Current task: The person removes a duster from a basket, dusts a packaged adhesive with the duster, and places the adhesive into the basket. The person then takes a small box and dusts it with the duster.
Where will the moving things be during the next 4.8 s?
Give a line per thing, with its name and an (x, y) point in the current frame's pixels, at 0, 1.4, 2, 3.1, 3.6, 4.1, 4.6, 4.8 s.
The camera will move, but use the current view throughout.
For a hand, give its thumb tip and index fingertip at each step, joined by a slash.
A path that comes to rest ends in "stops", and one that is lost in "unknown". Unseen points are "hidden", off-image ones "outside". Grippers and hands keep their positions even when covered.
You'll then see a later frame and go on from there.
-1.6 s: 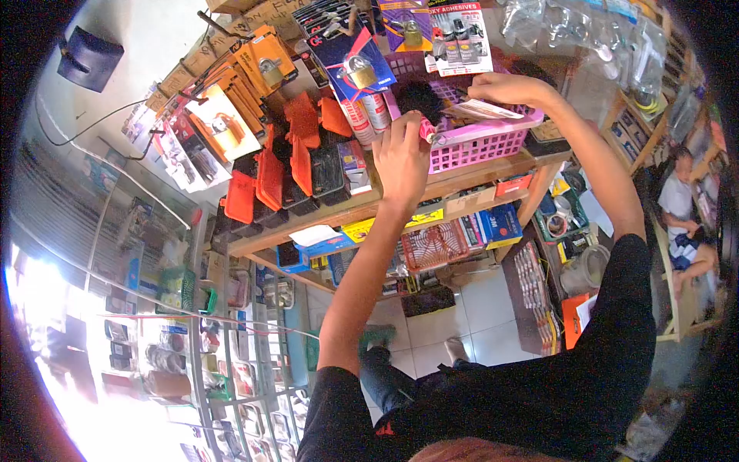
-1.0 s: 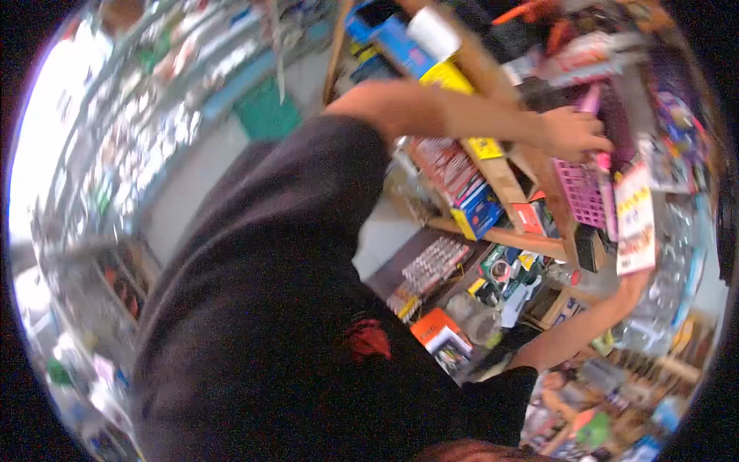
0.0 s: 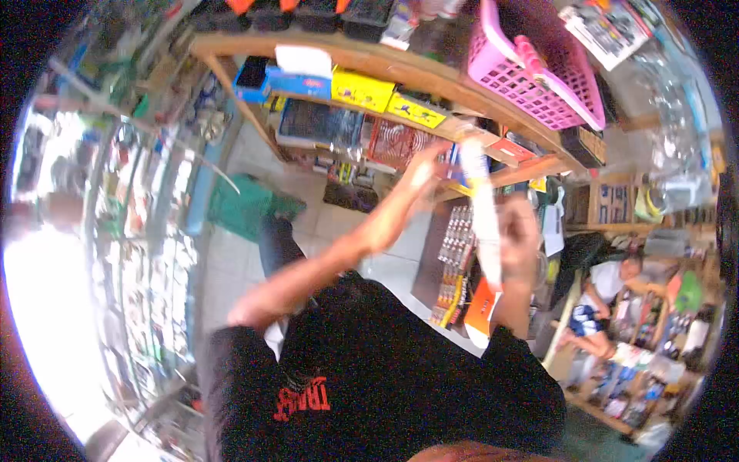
Dextone epoxy adhesive pack: (483, 208) (348, 278) (350, 288) (288, 152) (300, 141) (215, 143) stops
black feather duster with pink handle: (522, 37) (522, 37) (521, 27) (428, 140) (284, 189) (318, 197) (335, 197) (335, 184)
left hand: (430, 164)/(454, 151) (324, 265)/(352, 246) (310, 260)/(374, 270) (249, 141)/(306, 126) (276, 155)/(324, 149) (187, 150)/(224, 124) stops
right hand: (484, 231)/(502, 226) outside (551, 29)/(549, 52) (426, 239)/(408, 240) (349, 256)/(349, 243) (347, 274)/(344, 253) (355, 274)/(354, 258) (346, 268)/(346, 251)

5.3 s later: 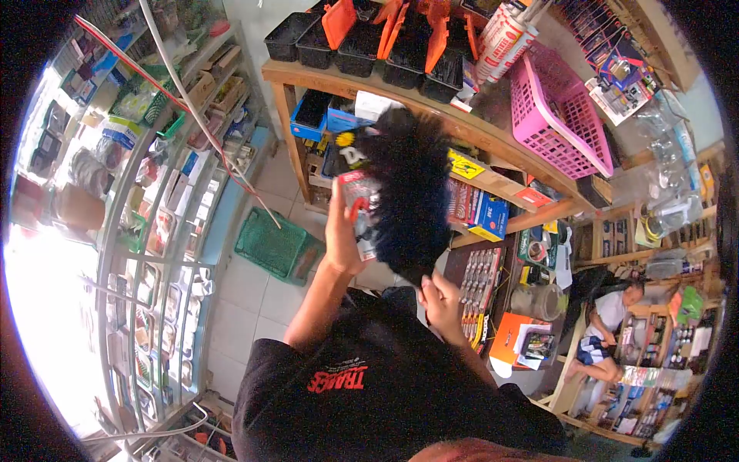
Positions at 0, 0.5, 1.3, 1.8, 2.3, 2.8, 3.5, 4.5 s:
Dextone epoxy adhesive pack: (363, 194) (363, 191) (354, 179) (363, 184) (375, 176) (376, 152) (474, 71) (385, 77)
black feather duster with pink handle: (410, 202) (411, 196) (427, 181) (403, 175) (414, 180) (422, 182) (479, 145) (388, 170)
left hand: (332, 181)/(366, 176) (333, 177)/(372, 170) (315, 166)/(349, 153) (338, 165)/(367, 164) (352, 158)/(386, 159) (353, 138)/(386, 133) (445, 38)/(495, 50) (390, 107)/(411, 101)
right hand: (425, 281)/(420, 268) (423, 274)/(418, 273) (445, 274)/(445, 254) (433, 264)/(431, 244) (427, 262)/(428, 242) (431, 263)/(431, 240) (455, 249)/(447, 251) (408, 279)/(400, 281)

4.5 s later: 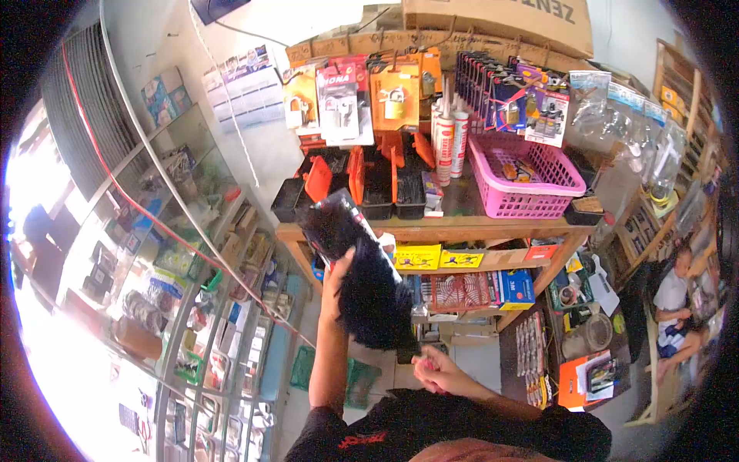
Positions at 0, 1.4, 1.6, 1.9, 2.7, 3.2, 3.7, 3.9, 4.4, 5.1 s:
Dextone epoxy adhesive pack: (346, 231) (322, 279) (314, 270) (318, 273) (342, 308) (354, 364) (363, 368) (353, 364) (360, 362) (359, 358)
black feather duster with pink handle: (372, 291) (387, 280) (384, 289) (390, 290) (421, 277) (395, 325) (390, 329) (403, 327) (409, 327) (417, 324)
left hand: (354, 251)/(372, 239) (294, 272)/(322, 257) (283, 271)/(314, 253) (288, 273)/(319, 260) (305, 295)/(347, 287) (329, 325)/(349, 315) (326, 329)/(348, 323) (328, 333)/(338, 315) (322, 328)/(345, 321) (342, 333)/(358, 323)
right hand: (419, 364)/(416, 368) (428, 359)/(431, 369) (427, 362)/(433, 370) (431, 362)/(434, 367) (469, 335)/(469, 337) (477, 328)/(465, 319) (476, 337)/(458, 327) (480, 333)/(468, 323) (480, 333)/(473, 322) (483, 334)/(480, 326)

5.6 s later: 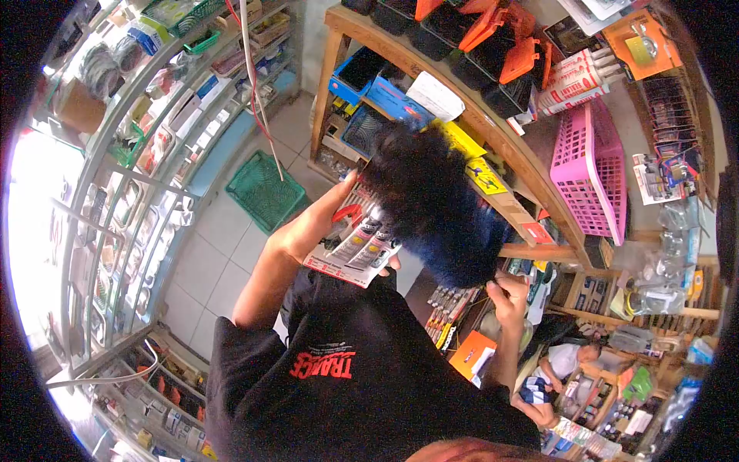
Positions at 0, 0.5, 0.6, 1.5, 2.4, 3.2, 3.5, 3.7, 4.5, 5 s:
Dextone epoxy adhesive pack: (361, 229) (358, 244) (366, 233) (369, 234) (366, 245) (372, 272) (378, 258) (378, 258) (375, 234) (364, 235)
black feather duster with pink handle: (436, 208) (422, 222) (441, 209) (453, 217) (423, 221) (399, 185) (397, 179) (393, 182) (422, 173) (411, 198)
left hand: (353, 180)/(398, 200) (357, 186)/(384, 178) (350, 187)/(400, 203) (357, 194)/(384, 192) (354, 178)/(394, 196) (382, 218)/(407, 246) (389, 217)/(416, 255) (391, 209)/(423, 251) (365, 184)/(412, 229) (349, 187)/(399, 227)
right hand: (488, 285)/(490, 275) (489, 293)/(491, 277) (494, 288)/(496, 273) (497, 298)/(496, 291) (490, 290)/(493, 297) (470, 267)/(483, 280) (467, 255)/(463, 239) (468, 255)/(467, 238) (470, 264)/(471, 265) (463, 281)/(474, 294)

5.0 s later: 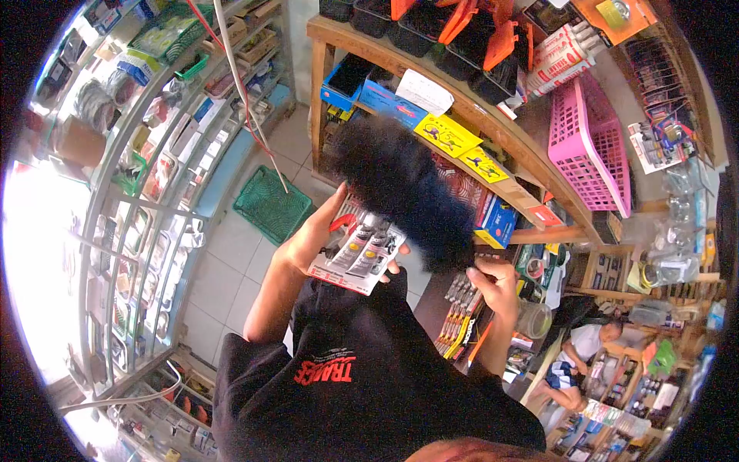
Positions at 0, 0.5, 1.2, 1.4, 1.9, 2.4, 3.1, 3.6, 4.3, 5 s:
Dextone epoxy adhesive pack: (365, 234) (375, 231) (373, 259) (388, 252) (391, 264) (389, 264) (373, 266) (363, 261) (345, 262) (323, 234)
black feather duster with pink handle: (410, 194) (479, 212) (418, 208) (429, 194) (417, 211) (429, 236) (420, 239) (414, 230) (397, 232) (373, 195)
left hand: (345, 190)/(398, 223) (355, 193)/(405, 223) (358, 220)/(394, 243) (371, 203)/(422, 248) (381, 206)/(430, 249) (379, 197)/(428, 233) (373, 213)/(413, 233) (358, 214)/(400, 229) (335, 192)/(387, 214) (281, 186)/(332, 188)
right hand: (470, 270)/(483, 282) (503, 286)/(494, 278) (491, 282)/(491, 284) (491, 278)/(492, 265) (488, 281)/(490, 267) (503, 290)/(502, 289) (486, 296)/(486, 294) (479, 294)/(478, 291) (474, 282)/(473, 280) (441, 259)/(435, 258)

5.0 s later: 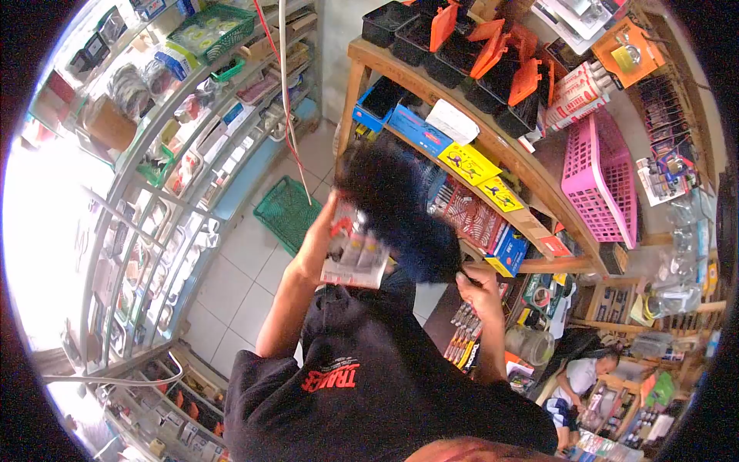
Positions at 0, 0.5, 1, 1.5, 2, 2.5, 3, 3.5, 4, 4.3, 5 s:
Dextone epoxy adhesive pack: (358, 243) (334, 192) (318, 155) (350, 163) (401, 187) (433, 193) (395, 172) (345, 178) (320, 198) (326, 219) (278, 289)
black feather duster with pink handle: (401, 214) (378, 215) (375, 210) (356, 231) (369, 234) (387, 233) (386, 248) (396, 257) (400, 265) (381, 299) (360, 319)
left hand: (324, 195)/(371, 202) (307, 178)/(338, 179) (315, 172)/(353, 154) (297, 189)/(355, 150) (384, 192)/(420, 180) (420, 199)/(441, 187) (414, 193)/(434, 174) (284, 176)/(356, 135) (266, 204)/(331, 152) (268, 233)/(331, 174) (228, 319)/(269, 248)
right hand: (458, 278)/(453, 276) (406, 289)/(411, 301) (422, 290)/(417, 267) (405, 314)/(400, 291) (410, 323)/(407, 306) (426, 318)/(423, 301) (430, 327)/(429, 308) (433, 334)/(434, 321) (444, 340)/(442, 328) (451, 340)/(448, 331) (437, 346)/(436, 341)

